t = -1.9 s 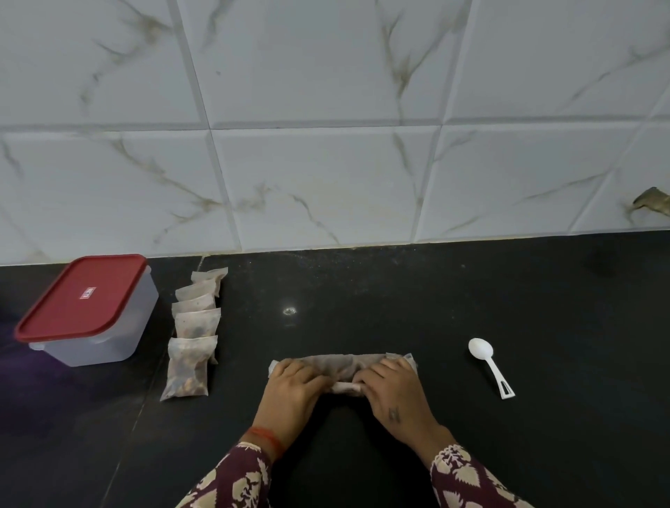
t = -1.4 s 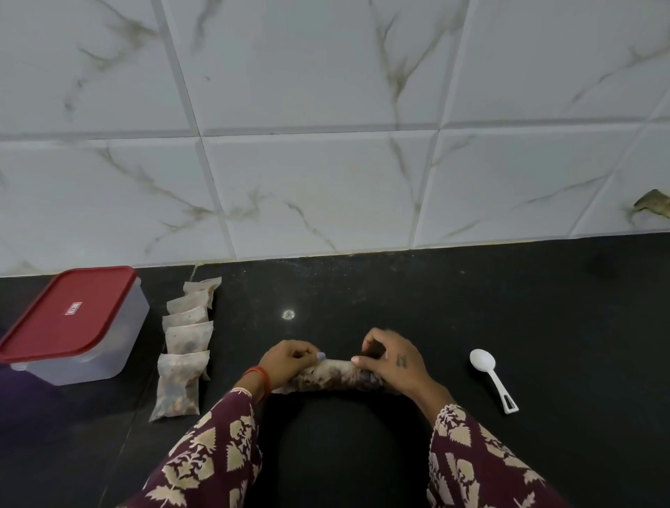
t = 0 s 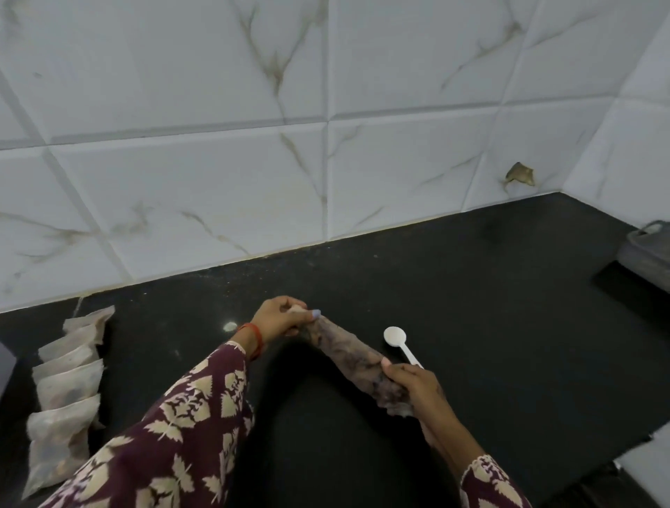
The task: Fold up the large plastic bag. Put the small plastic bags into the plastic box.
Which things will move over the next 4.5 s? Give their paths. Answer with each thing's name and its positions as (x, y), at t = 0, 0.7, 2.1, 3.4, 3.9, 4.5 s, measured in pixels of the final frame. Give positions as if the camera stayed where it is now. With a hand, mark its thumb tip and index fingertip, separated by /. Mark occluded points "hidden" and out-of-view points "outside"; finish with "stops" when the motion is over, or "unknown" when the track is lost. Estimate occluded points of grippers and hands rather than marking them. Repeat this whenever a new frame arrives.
left hand: (316, 316)/(308, 311) (361, 334)/(336, 304) outside outside outside outside
right hand: (377, 361)/(374, 378) (361, 379)/(367, 351) outside/(16, 329) outside outside outside

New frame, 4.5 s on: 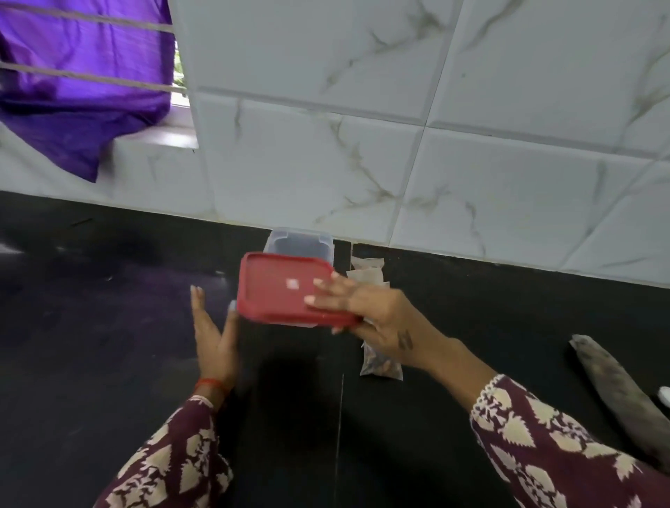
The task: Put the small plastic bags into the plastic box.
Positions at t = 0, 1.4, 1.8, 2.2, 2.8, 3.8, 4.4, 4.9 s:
large rolled plastic bag: (624, 396) (624, 396) (624, 396) (624, 396) (624, 396) (623, 419) (505, 363) (349, 284)
red box lid: (296, 289) (287, 390) (278, 381) (283, 385) stops
left hand: (237, 304)/(193, 282) (283, 382)/(279, 337) (280, 383)/(262, 353) (282, 387)/(263, 356) (499, 344)/(479, 309) (599, 333)/(627, 367) (464, 280)/(492, 308) (295, 201)/(334, 235)
right hand: (333, 317)/(315, 287) (286, 412)/(291, 375) (304, 400)/(295, 359) (308, 402)/(298, 360) (523, 350)/(524, 317) (633, 407)/(614, 378) (518, 355)/(506, 321) (352, 270)/(347, 247)

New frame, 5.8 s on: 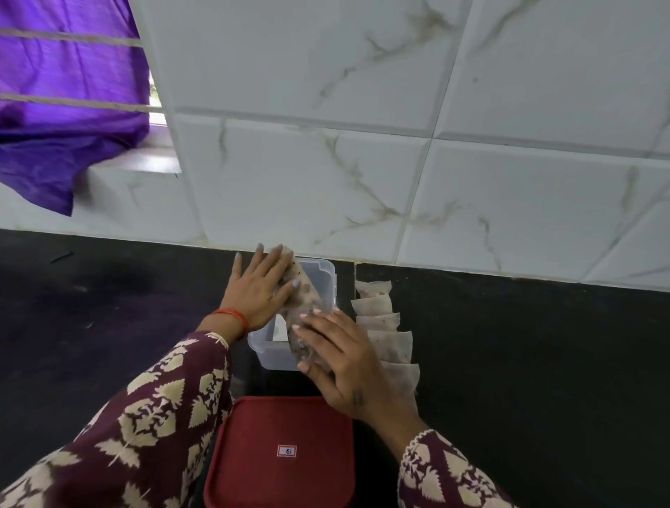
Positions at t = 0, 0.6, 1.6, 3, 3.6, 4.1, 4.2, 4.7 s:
large rolled plastic bag: (303, 307) (289, 325) (292, 324) (302, 324) stops
pair of small filled plastic bags: (398, 372) (398, 372) (398, 372) (398, 380) (395, 371) (404, 354) (385, 328) (304, 285)
left hand: (293, 281)/(289, 247) (293, 295)/(294, 269) (288, 293)/(291, 268) (381, 358)/(380, 357) (381, 347)/(370, 333) (382, 327)/(383, 310) (360, 302)/(360, 277) (287, 268)/(282, 252)
right hand: (299, 354)/(297, 324) (294, 311)/(296, 303) (278, 359)/(292, 322) (413, 366)/(418, 362) (406, 353)/(410, 338) (416, 331)/(422, 319) (396, 308)/(404, 294) (318, 267)/(315, 257)

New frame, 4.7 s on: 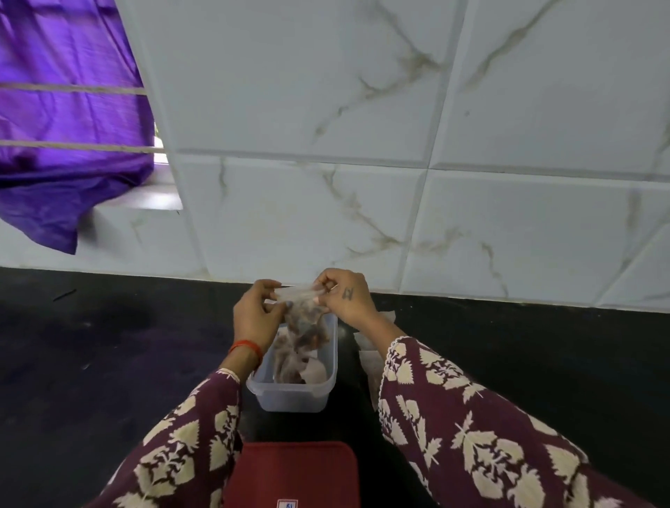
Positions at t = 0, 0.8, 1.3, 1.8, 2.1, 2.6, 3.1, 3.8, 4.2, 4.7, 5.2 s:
pair of small filled plastic bags: (368, 357) (368, 357) (368, 357) (368, 357) (384, 367) (386, 358) (394, 371) (303, 321) (300, 329) (302, 334) (298, 327)
left hand: (286, 303)/(281, 286) (305, 340)/(291, 303) (309, 338)/(298, 302) (373, 330)/(364, 294) (369, 366)/(358, 329) (366, 349)/(352, 330) (371, 358)/(371, 331) (289, 303)/(285, 279) (284, 322)/(288, 292) (306, 356)/(298, 308) (394, 321)/(381, 278)
right hand: (318, 300)/(314, 290) (312, 329)/(309, 318) (313, 335)/(299, 320) (396, 330)/(397, 299) (397, 354)/(400, 340) (393, 338)/(395, 329) (401, 351)/(395, 336) (318, 300)/(313, 287) (317, 311)/(314, 296) (307, 346)/(304, 315) (384, 303)/(391, 276)

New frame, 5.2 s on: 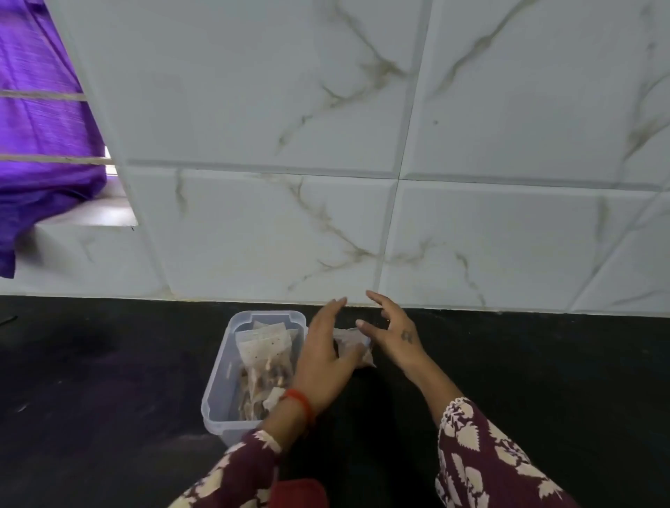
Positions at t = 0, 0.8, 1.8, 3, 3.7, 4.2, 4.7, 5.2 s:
red box lid: (297, 495) (297, 495) (297, 495) outside (262, 376) (254, 372) (253, 368) (250, 359)
small filled plastic bag: (354, 346) (362, 331) (260, 365) (251, 408) hidden hidden hidden hidden
left hand: (365, 344)/(350, 297) (385, 353)/(355, 318) (257, 376)/(256, 344) outside (232, 342)/(227, 320) (221, 375)/(182, 365) (231, 334)/(198, 318) (223, 341)/(214, 327)
right hand: (356, 322)/(364, 292) (376, 347)/(381, 319) (267, 383)/(267, 348) outside/(322, 491) (299, 371)/(322, 336) (301, 330)/(310, 302) (288, 362)/(296, 340) (280, 341)/(293, 318)

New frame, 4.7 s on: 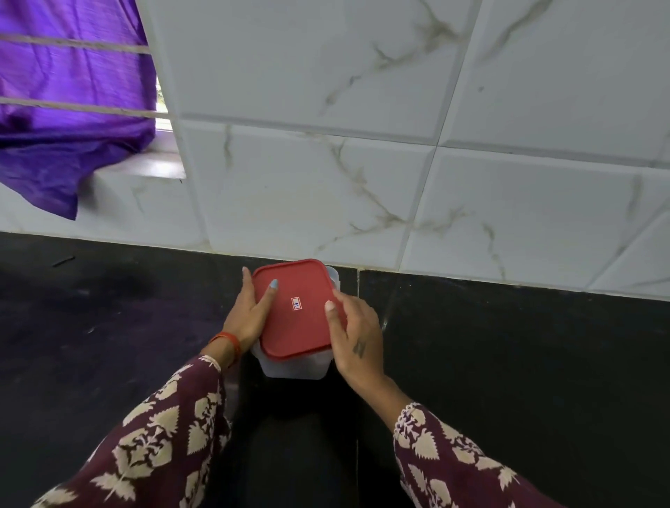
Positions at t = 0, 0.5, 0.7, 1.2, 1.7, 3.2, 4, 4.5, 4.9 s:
left hand: (275, 277)/(244, 264) (272, 280)/(257, 273) (276, 287)/(261, 271) (275, 300)/(262, 277) (287, 281)/(266, 251) (285, 307)/(273, 281) (527, 368)/(509, 332) outside outside
right hand: (330, 301)/(333, 288) (321, 285)/(329, 270) (320, 287)/(331, 275) (317, 303)/(334, 283) (313, 286)/(334, 260) (293, 310)/(313, 280) (557, 370)/(563, 334) outside outside

